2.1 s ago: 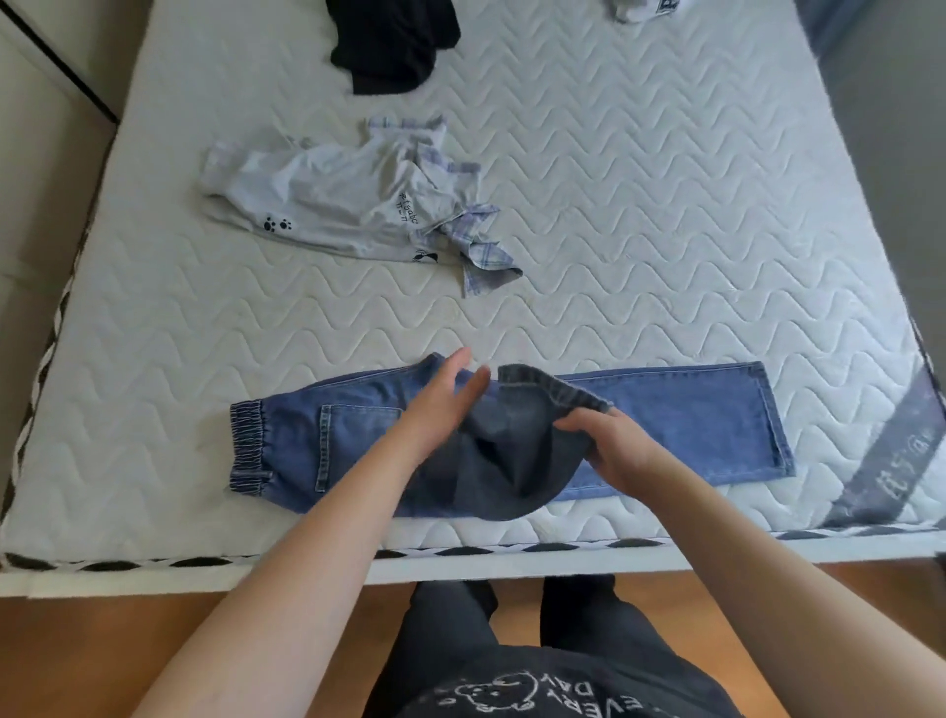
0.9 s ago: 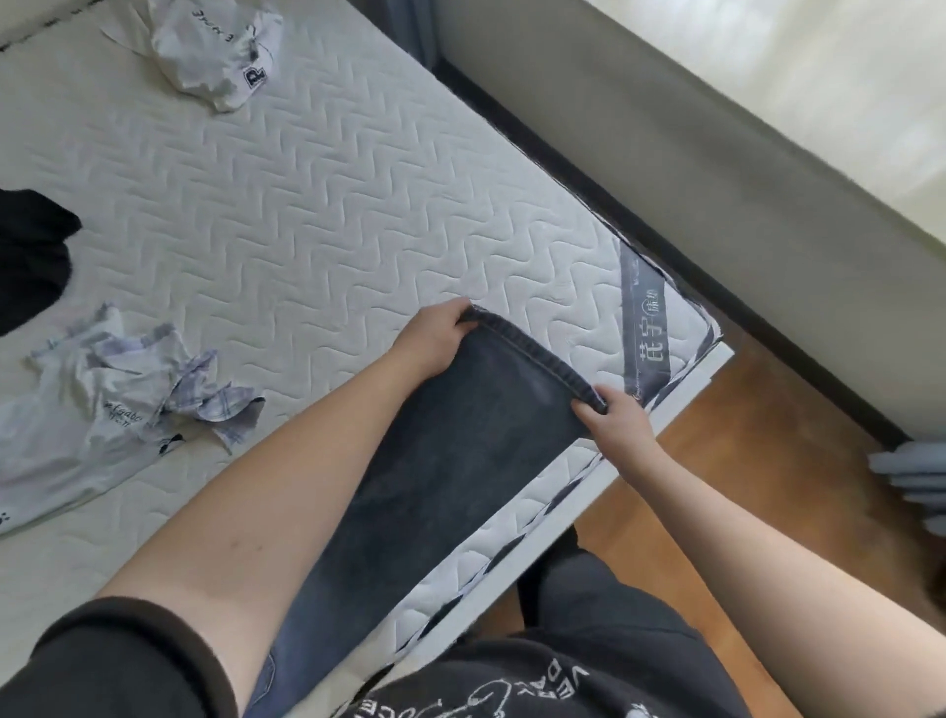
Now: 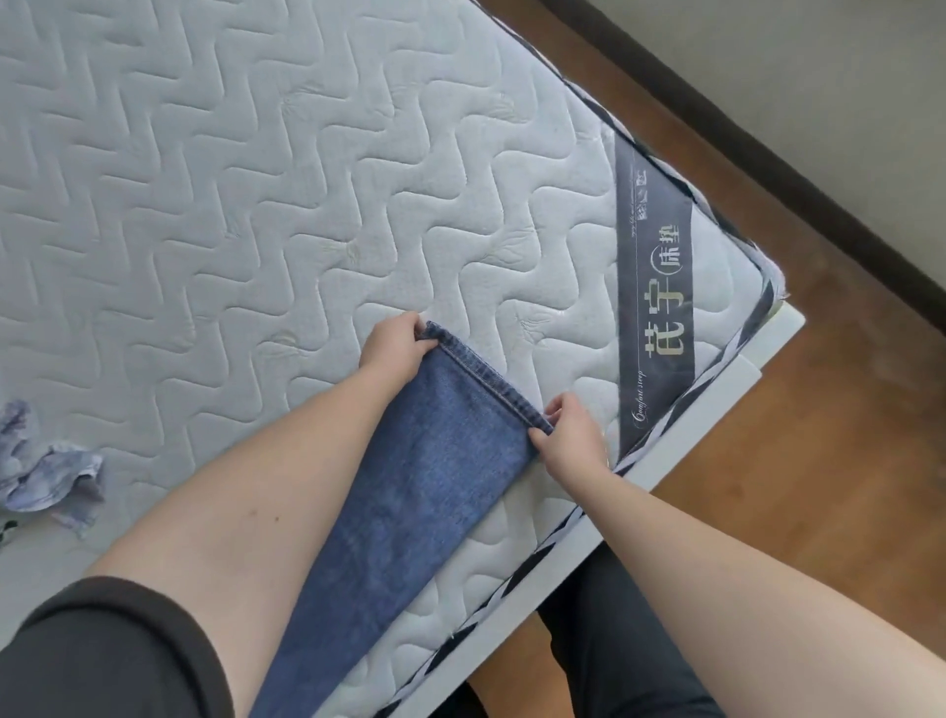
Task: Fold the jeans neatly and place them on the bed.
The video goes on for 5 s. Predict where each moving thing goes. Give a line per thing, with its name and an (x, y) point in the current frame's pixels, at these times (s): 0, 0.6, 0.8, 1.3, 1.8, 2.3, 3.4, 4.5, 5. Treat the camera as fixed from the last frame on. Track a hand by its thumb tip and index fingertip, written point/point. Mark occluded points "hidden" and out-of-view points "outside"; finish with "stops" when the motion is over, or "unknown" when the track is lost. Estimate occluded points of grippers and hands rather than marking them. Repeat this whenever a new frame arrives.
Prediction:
blue denim jeans: (406, 496) (456, 453) (429, 506) (341, 563) (341, 563) (328, 580) (319, 602) (280, 628) (273, 623)
left hand: (433, 342)/(420, 341) (457, 301)/(453, 281) (413, 345)/(419, 327) (294, 593)/(304, 564) outside/(113, 708) (133, 645)/(110, 623) (183, 710)/(170, 676) (189, 667)/(181, 620) (346, 545)/(322, 499)
right hand: (534, 428)/(545, 414) (581, 398)/(588, 382) (579, 406)/(585, 375) (391, 570)/(386, 523) (235, 628)/(229, 605) (177, 600)/(173, 574) (249, 651)/(214, 628) (279, 557)/(270, 507) (425, 485)/(418, 439)

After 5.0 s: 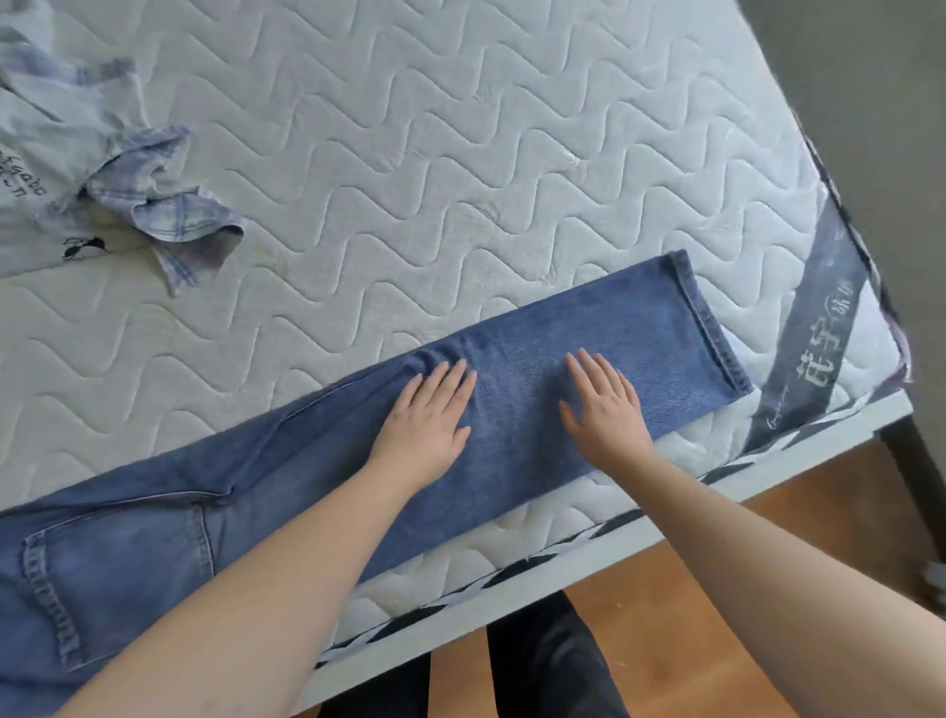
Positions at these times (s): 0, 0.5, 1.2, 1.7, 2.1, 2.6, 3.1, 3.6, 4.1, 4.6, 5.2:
blue denim jeans: (362, 466) (435, 437) (385, 461) (239, 522) (228, 532) (224, 535) (234, 528) (236, 520) (236, 519) (246, 510) (203, 539)
left hand: (468, 422)/(465, 367) (497, 431)/(490, 359) (493, 421)/(493, 361) (296, 474)/(303, 428) (225, 527)/(221, 475) (215, 499)/(223, 493) (251, 506)/(230, 494) (218, 532)/(211, 514) (22, 600)/(6, 572) outside outside
right hand: (564, 400)/(573, 356) (690, 326)/(717, 306) (632, 360)/(628, 344) (414, 421)/(408, 365) (295, 496)/(284, 432) (303, 526)/(279, 497) (314, 499)/(289, 476) (251, 506)/(243, 436) (254, 508)/(215, 435) stops

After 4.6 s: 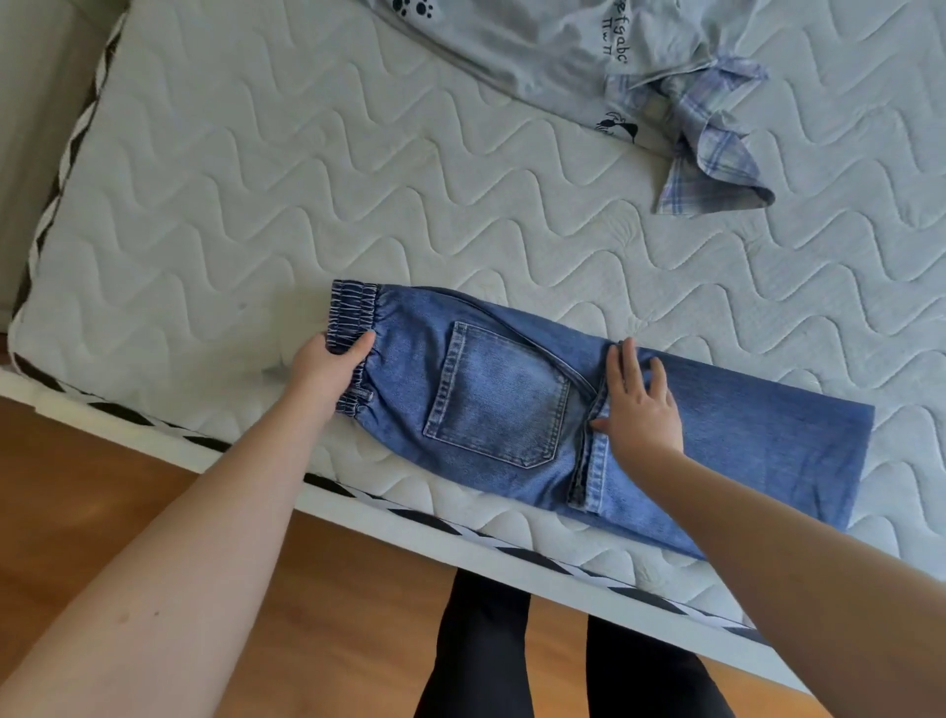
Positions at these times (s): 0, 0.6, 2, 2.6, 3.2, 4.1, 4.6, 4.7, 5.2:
blue denim jeans: (591, 417) (648, 442) (721, 469) (728, 461) (707, 461) (713, 466) outside outside hidden
left hand: (376, 336)/(357, 340) (609, 424)/(600, 292) (792, 446)/(766, 408) (765, 421)/(759, 394) (701, 463)/(703, 404) (635, 454)/(607, 421) outside/(906, 505) outside unknown
right hand: (594, 419)/(620, 346) (591, 418)/(622, 347) (841, 464)/(842, 456) (792, 470)/(823, 432) (760, 467)/(794, 421) (791, 486)/(835, 470) outside outside unknown

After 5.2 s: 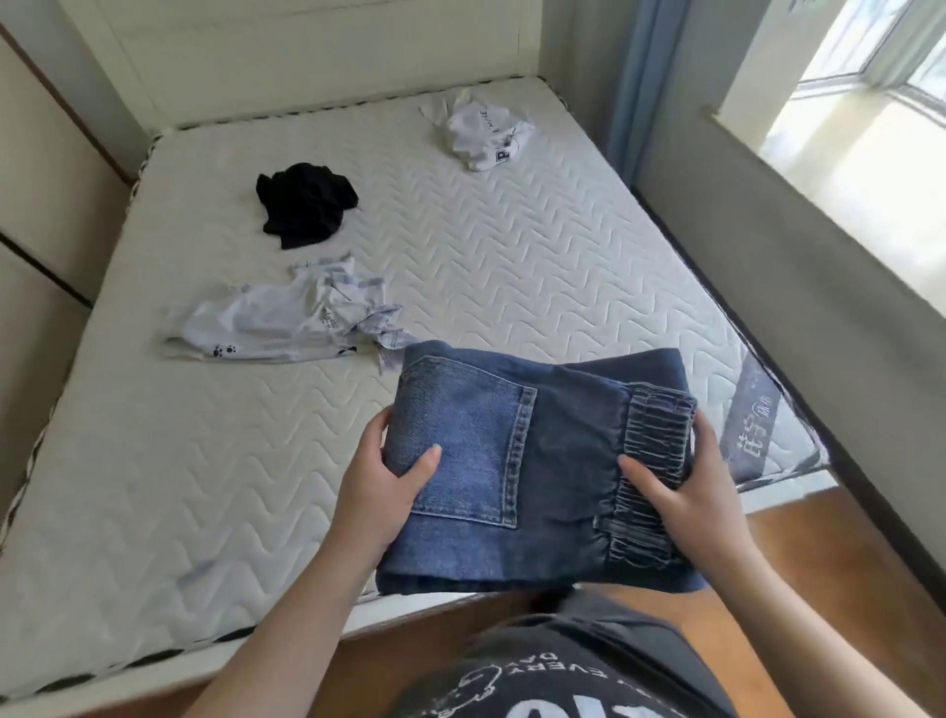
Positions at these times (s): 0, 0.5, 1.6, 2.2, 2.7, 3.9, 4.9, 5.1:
blue denim jeans: (535, 466) (688, 642) outside outside outside outside (746, 196) (717, 202)
left hand: (438, 448)/(403, 408) (562, 575)/(539, 496) outside outside outside outside (711, 195)/(680, 188) (679, 203)/(665, 204)
right hand: (619, 465)/(671, 402) (843, 665)/(927, 605) outside outside outside outside (788, 170)/(776, 173) (755, 178)/(745, 181)

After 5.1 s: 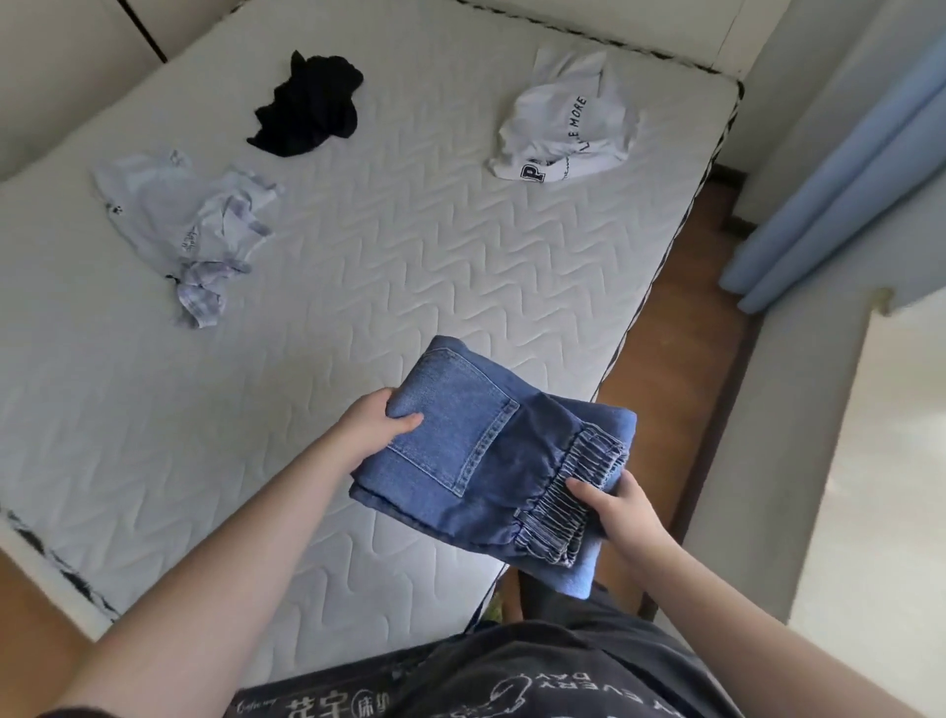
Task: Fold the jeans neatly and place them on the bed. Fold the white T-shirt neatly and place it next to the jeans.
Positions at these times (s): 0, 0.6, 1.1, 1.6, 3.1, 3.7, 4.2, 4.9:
blue denim jeans: (495, 462) (477, 416) (460, 431) (457, 427) (444, 412) stops
left hand: (422, 420)/(418, 405) (413, 377)/(412, 367) (401, 397)/(394, 386) (431, 356)/(419, 360) (488, 460)/(462, 444) (499, 489)/(478, 459) (476, 445)/(471, 439) (623, 457)/(610, 415)
right hand: (567, 486)/(579, 472) (531, 426)/(541, 412) (510, 451)/(525, 446) (505, 425)/(525, 435) (492, 427)/(492, 398) (514, 443)/(514, 412) (532, 441)/(524, 419) (714, 469)/(714, 439)

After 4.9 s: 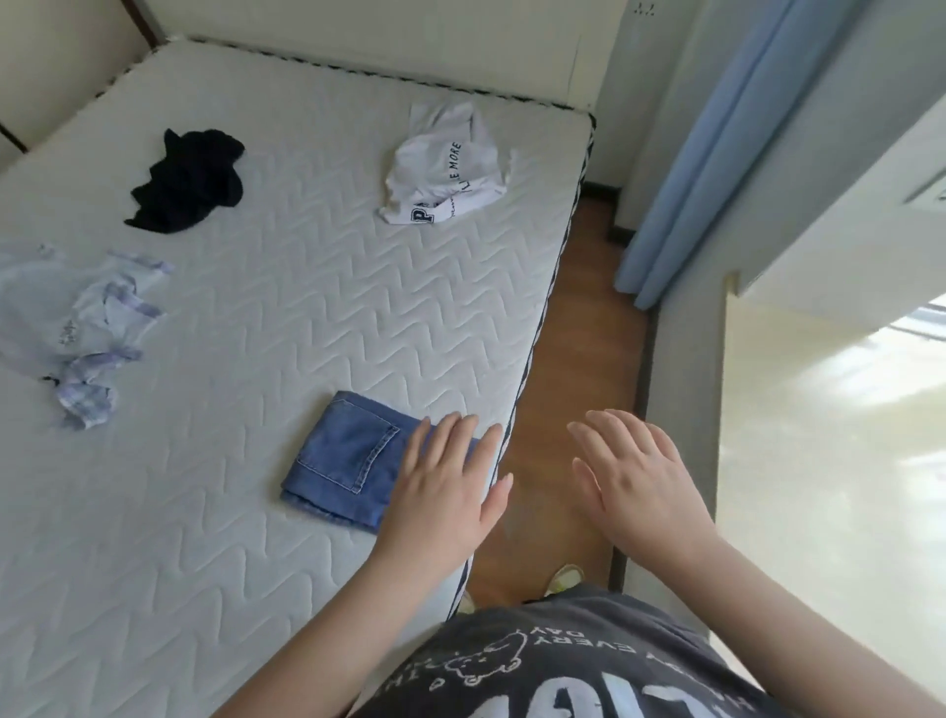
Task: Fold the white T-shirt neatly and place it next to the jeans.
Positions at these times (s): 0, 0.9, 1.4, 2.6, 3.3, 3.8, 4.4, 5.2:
white T-shirt with black lettering: (446, 167) (446, 167) (446, 167) (446, 167) (446, 167) (446, 167) (446, 167) (453, 142)
left hand: (499, 471)/(487, 434) (605, 265)/(593, 248) (573, 169)/(562, 159) (527, 98)/(513, 77) (498, 77)/(484, 69) (488, 113)/(471, 108) (492, 146)/(473, 145) (449, 78)/(452, 67)
right hand: (583, 464)/(581, 436) (684, 296)/(690, 274) (652, 185)/(654, 166) (582, 62)/(572, 53) (529, 56)/(516, 55) (502, 128)/(493, 130) (490, 137)/(478, 143) (496, 130)/(484, 108)

